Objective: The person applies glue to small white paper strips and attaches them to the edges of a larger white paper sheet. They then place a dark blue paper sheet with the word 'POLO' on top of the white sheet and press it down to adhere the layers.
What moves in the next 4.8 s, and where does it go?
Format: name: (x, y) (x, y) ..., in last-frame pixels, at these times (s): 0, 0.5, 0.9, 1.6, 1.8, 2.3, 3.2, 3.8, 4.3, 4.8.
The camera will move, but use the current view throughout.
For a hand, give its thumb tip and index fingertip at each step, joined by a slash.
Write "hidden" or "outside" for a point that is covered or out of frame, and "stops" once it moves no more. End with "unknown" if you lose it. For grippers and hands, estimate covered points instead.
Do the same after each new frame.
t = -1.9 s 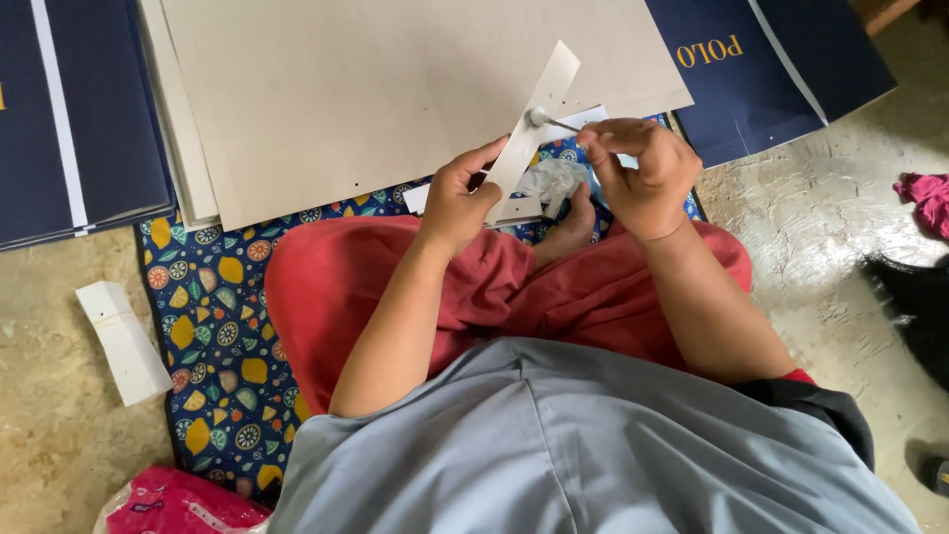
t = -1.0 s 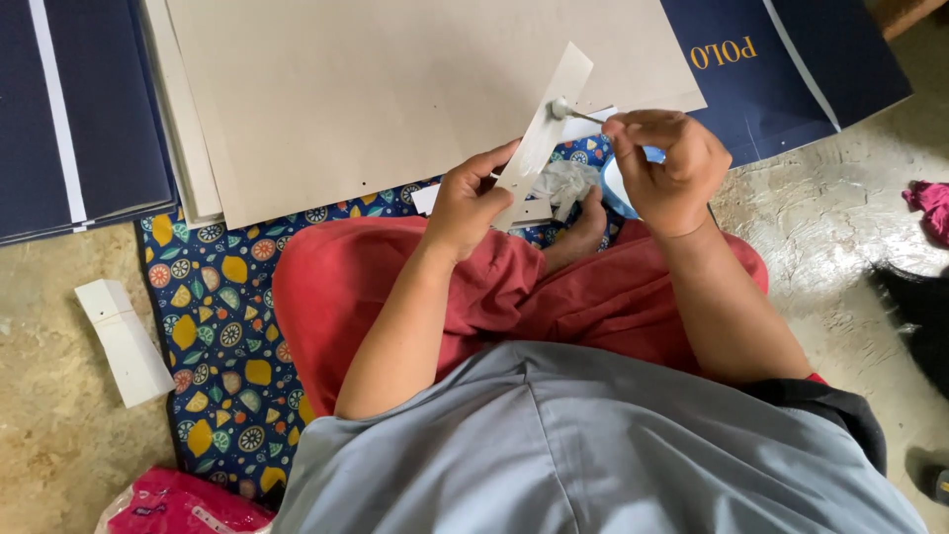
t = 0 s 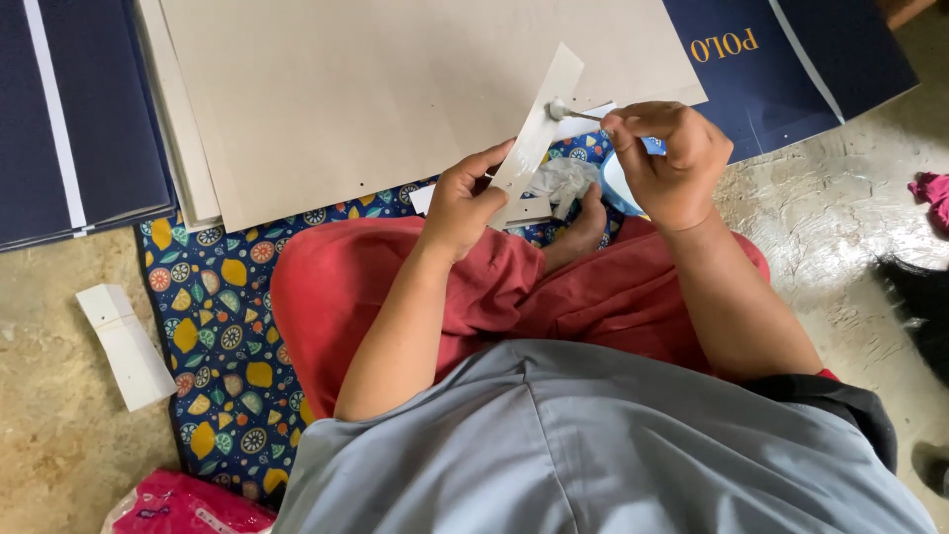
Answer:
white paper strip with two holes: (535, 133) (530, 138) (514, 124) (480, 121) (471, 124) (453, 104) (452, 107) (443, 102) (444, 94) (456, 98)
thin glue applicator stick: (583, 116) (613, 117) (638, 168) stops
crumpled white tissue: (562, 181) (562, 181) (562, 181) (562, 181) (526, 185) (484, 88) (479, 148) (497, 180) (556, 182) (570, 197)
left hand: (502, 198)/(515, 143) (498, 194)/(510, 146) (483, 187)/(486, 137) (462, 181)/(460, 132) (453, 186)/(451, 139) (454, 176)/(440, 127) (454, 178)/(441, 125) (446, 172)/(430, 123) (441, 171)/(423, 118) (436, 170)/(426, 122)
right hand: (606, 115)/(628, 130) (660, 100)/(695, 107) (648, 157)/(653, 153) (554, 169)/(541, 170) (554, 182)/(544, 183) (506, 124)/(511, 128) (491, 149)/(471, 124) (495, 161)/(479, 153) (557, 163)/(550, 147) (558, 143)/(558, 125)

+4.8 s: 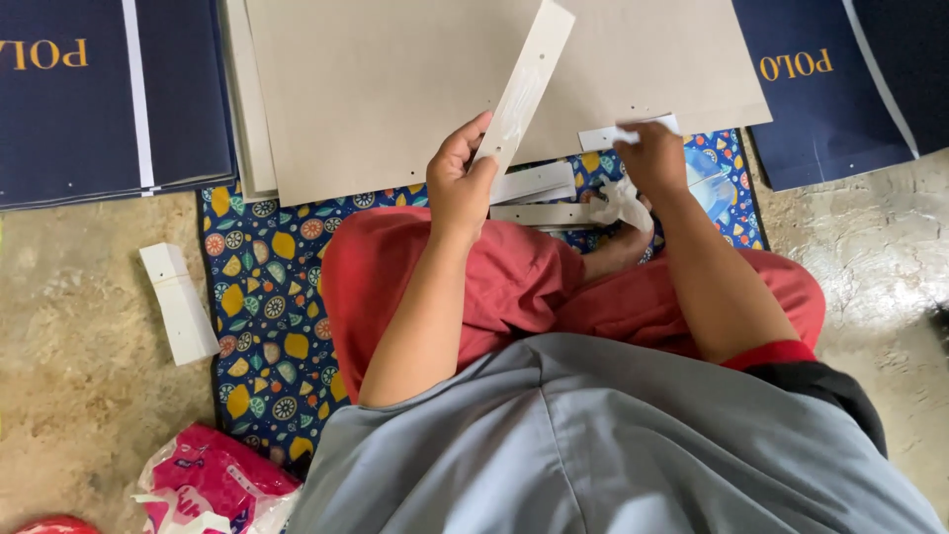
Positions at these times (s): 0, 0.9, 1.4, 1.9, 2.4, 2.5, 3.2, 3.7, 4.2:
white paper strip with two holes: (523, 92) (419, 64) (352, 84) (382, 159) (364, 138) (366, 137) (366, 153) (369, 150) (374, 145)
large off-white paper sheet: (489, 82) (489, 82) (489, 82) (471, 105) (456, 114) (456, 114) (461, 120) (442, 116) (446, 111)
left hand: (492, 163)/(489, 114) (421, 155)/(407, 110) (345, 164)/(349, 151) (346, 207)/(354, 217) (352, 187)/(298, 166) (373, 195)/(338, 162) (361, 203)/(349, 209) (328, 189)/(332, 199) (330, 186)/(322, 210)
right hand: (618, 147)/(621, 128) (440, 159)/(428, 125) (397, 147)/(376, 97) (412, 193)/(413, 160) (398, 180)/(396, 153) (398, 178)/(396, 151) (400, 192)/(396, 165) (404, 192)/(399, 164) (408, 185)/(406, 156)

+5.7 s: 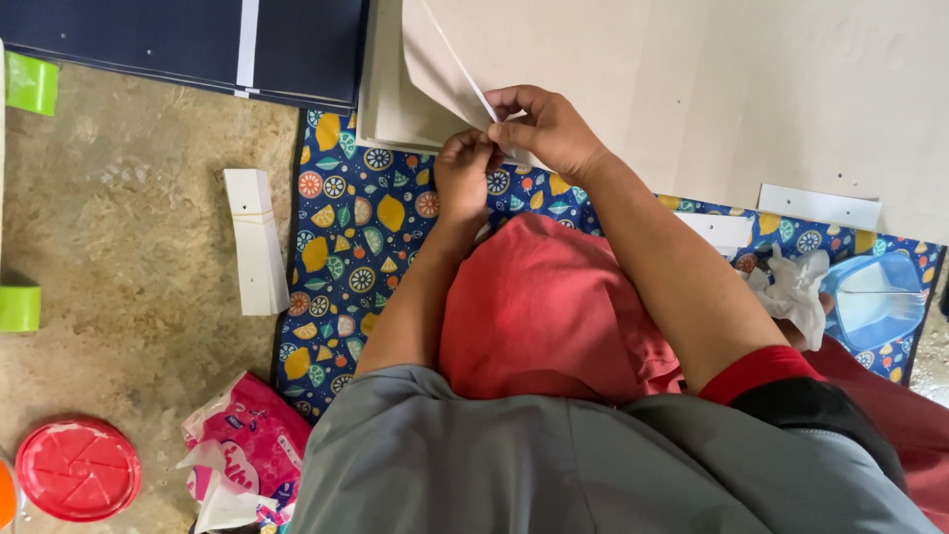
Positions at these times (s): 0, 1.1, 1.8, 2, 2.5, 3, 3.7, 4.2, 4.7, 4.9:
white paper strip with two holes: (461, 64) (488, 61) (471, 73) (469, 79) (520, 103) (528, 144) (520, 161) (516, 163) stops
large off-white paper sheet: (675, 98) (670, 99) (666, 103) (665, 102) (661, 106) (664, 105) (648, 107) stops
left hand: (488, 139)/(489, 138) (492, 149)/(492, 136) (486, 142)/(495, 137) (485, 145)/(492, 141) (487, 156)/(490, 159) (449, 138)/(444, 152) (452, 152)/(432, 165) (471, 156)/(448, 157) (465, 162)/(442, 160) (464, 164)/(441, 158)
right hand: (497, 135)/(485, 104) (507, 133)/(498, 99) (500, 144)/(491, 112) (500, 150)/(490, 120) (555, 159)/(558, 120) (569, 177)/(563, 138) (564, 183)/(556, 148) (557, 185)/(551, 151) stops

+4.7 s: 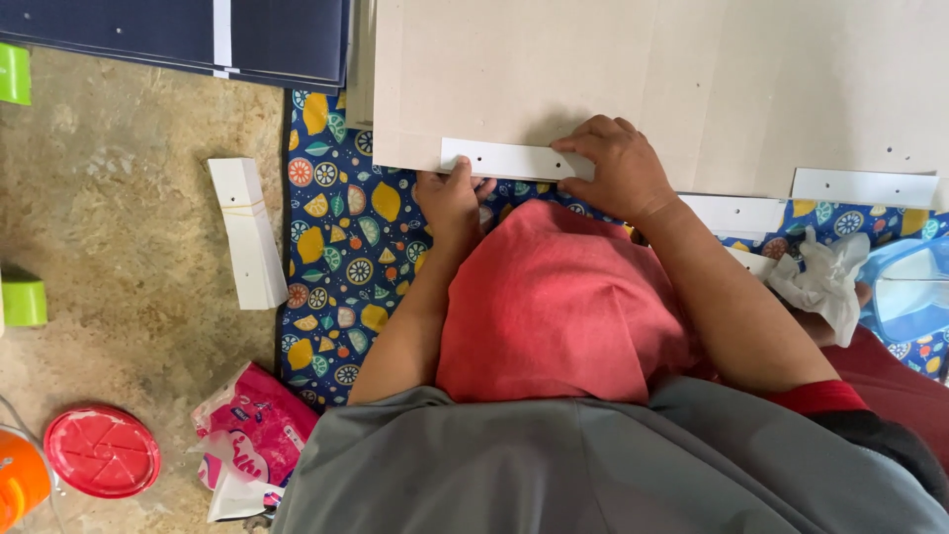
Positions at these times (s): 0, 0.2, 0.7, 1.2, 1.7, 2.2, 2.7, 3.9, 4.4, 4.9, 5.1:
white paper strip with two holes: (517, 162) (518, 162) (516, 160) (514, 160) (512, 162) (512, 163) (514, 163) (510, 158) (508, 150) (496, 106) (498, 109)
large off-white paper sheet: (663, 95) (663, 97) (662, 98) (660, 99) (660, 101) (658, 101) (658, 101) (662, 93) (664, 90) (679, 71) (704, 52)
left hand: (462, 159)/(440, 154) (462, 160)/(438, 152) (459, 160)/(433, 153) (458, 161)/(431, 153) (454, 161)/(429, 154) (456, 162)/(431, 154) (455, 162)/(429, 153) (454, 159)/(428, 153) (457, 152)/(434, 136) (445, 101)/(380, 72) (442, 94)/(467, 46)
right hand: (562, 184)/(557, 147) (563, 185)/(558, 149) (563, 188)/(563, 148) (561, 182)/(561, 157) (562, 177)/(563, 156) (561, 175)/(561, 156) (560, 175)/(559, 155) (557, 175)/(550, 158) (546, 178)/(548, 153) (545, 143)/(541, 113) (548, 146)/(543, 114)

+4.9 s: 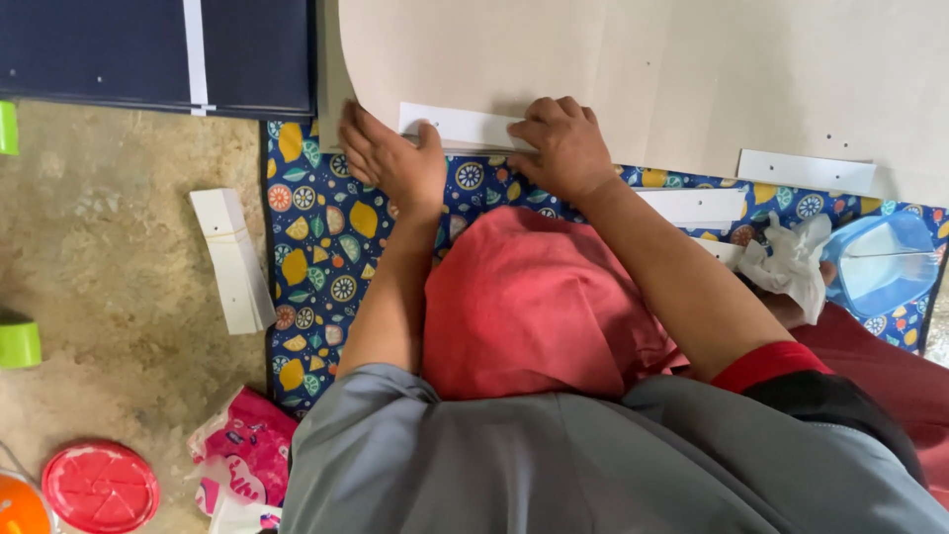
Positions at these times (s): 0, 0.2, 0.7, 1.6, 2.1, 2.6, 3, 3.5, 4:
large off-white paper sheet: (647, 85) (669, 65) stops
left hand: (422, 125)/(357, 101) (419, 119)/(437, 73) (470, 142)/(489, 113) (500, 171)/(484, 113) (484, 176)/(452, 114) (476, 178)/(469, 122) (498, 181)/(473, 114) (486, 169)/(468, 107) (485, 173)/(468, 110)
right hand: (520, 160)/(513, 132) (522, 162)/(516, 132) (519, 165)/(515, 121) (535, 184)/(534, 125) (542, 177)/(534, 132) (534, 177)/(523, 120) (512, 176)/(506, 123) (499, 179)/(503, 116) (531, 161)/(531, 138)

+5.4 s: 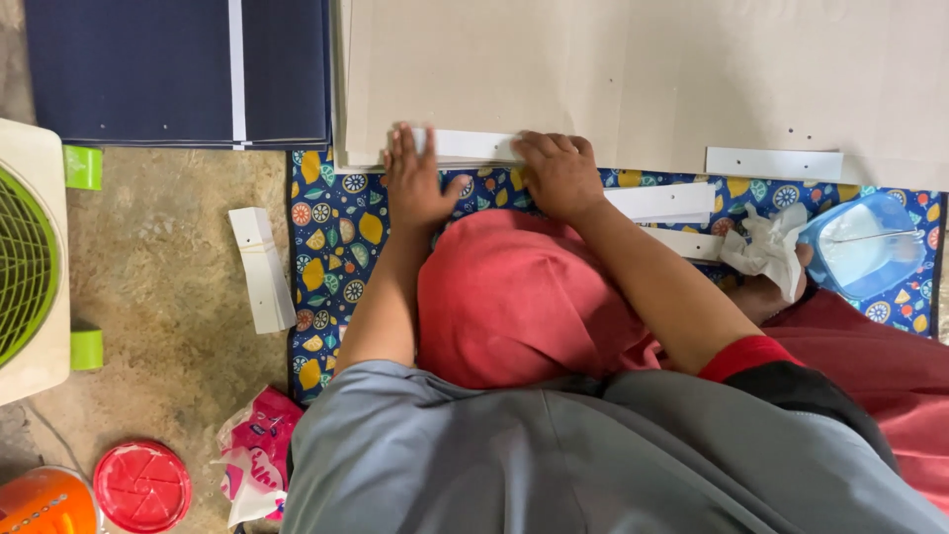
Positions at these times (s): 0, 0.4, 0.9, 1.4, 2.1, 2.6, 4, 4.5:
white paper strip with two holes: (470, 145) (459, 139) (460, 142) (464, 151) (465, 152) (462, 149) (445, 151) (463, 149)
large off-white paper sheet: (647, 86) (647, 86) (635, 85) (630, 84) (624, 86) (625, 80) (621, 63) (635, 61)
left hand: (471, 173)/(432, 124) (364, 149)/(341, 143) (375, 135)/(359, 145) (402, 152)/(365, 152) (402, 152)/(370, 151) (401, 145)/(371, 143) (405, 154)/(381, 146) (426, 144)/(383, 142)
right hand: (525, 177)/(519, 145) (562, 165)/(555, 133) (558, 154)/(554, 148) (518, 174)/(511, 144) (518, 175)/(510, 151) (524, 178)/(515, 145) (468, 161)/(452, 148) (471, 165)/(451, 147)

